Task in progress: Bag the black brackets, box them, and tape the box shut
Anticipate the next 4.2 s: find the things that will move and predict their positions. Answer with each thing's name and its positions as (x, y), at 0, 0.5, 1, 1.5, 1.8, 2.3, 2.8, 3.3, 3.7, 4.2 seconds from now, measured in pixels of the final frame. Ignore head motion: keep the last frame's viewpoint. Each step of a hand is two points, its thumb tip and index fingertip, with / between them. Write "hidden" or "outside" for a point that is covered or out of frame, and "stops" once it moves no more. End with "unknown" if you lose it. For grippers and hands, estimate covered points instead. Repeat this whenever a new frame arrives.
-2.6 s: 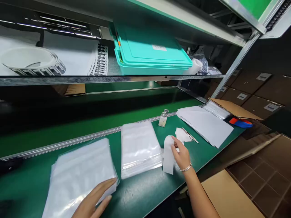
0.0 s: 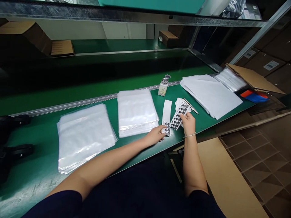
strip of barcode labels: (166, 118) (162, 119) (161, 124) hidden hidden hidden hidden hidden hidden hidden
strip of barcode labels: (180, 116) (173, 112) (163, 112) (162, 116) stops
left hand: (165, 135)/(168, 128) (165, 146)/(168, 136) (165, 145)/(168, 137) (165, 145)/(169, 137) (165, 145)/(169, 137) (164, 145)/(168, 137) (164, 145)/(168, 137) (164, 145)/(167, 135) stops
right hand: (180, 114)/(180, 113) (174, 109)/(174, 108) (162, 108)/(162, 109) (165, 110)/(165, 106) (163, 120)/(159, 117) (165, 121)/(159, 118) stops

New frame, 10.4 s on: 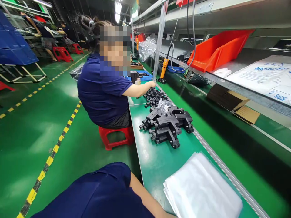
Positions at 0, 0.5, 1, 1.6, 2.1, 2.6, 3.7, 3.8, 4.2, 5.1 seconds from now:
black plastic bracket: hidden hidden (179, 129) outside outside outside outside outside outside outside

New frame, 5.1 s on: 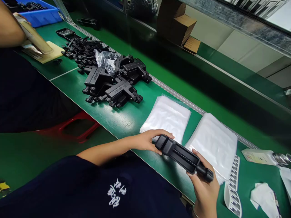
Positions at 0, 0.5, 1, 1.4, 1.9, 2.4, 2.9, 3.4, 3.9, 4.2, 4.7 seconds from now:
black plastic bracket: (181, 156) (180, 153) (178, 149) (177, 152) (178, 152) (177, 154) (177, 149) (180, 150) (181, 149) (181, 149) (179, 146)
left hand: (162, 158)/(174, 139) (171, 162)/(179, 145) (173, 136)/(174, 128) (172, 159)/(173, 138) (175, 147)/(173, 134) (175, 154)/(172, 135) (174, 134)/(171, 132) (176, 132)/(173, 135) (177, 139)/(176, 132) (176, 140)/(175, 132) (174, 130)/(174, 132)
right hand: (188, 167)/(196, 154) (187, 164)/(189, 149) (200, 169)/(206, 155) (202, 158)/(194, 156) (200, 167)/(194, 159) (194, 169)/(194, 161) (202, 172)/(193, 158) (196, 162)/(193, 156) (197, 157)/(190, 154) (196, 157)/(188, 154) (194, 157)/(193, 150)

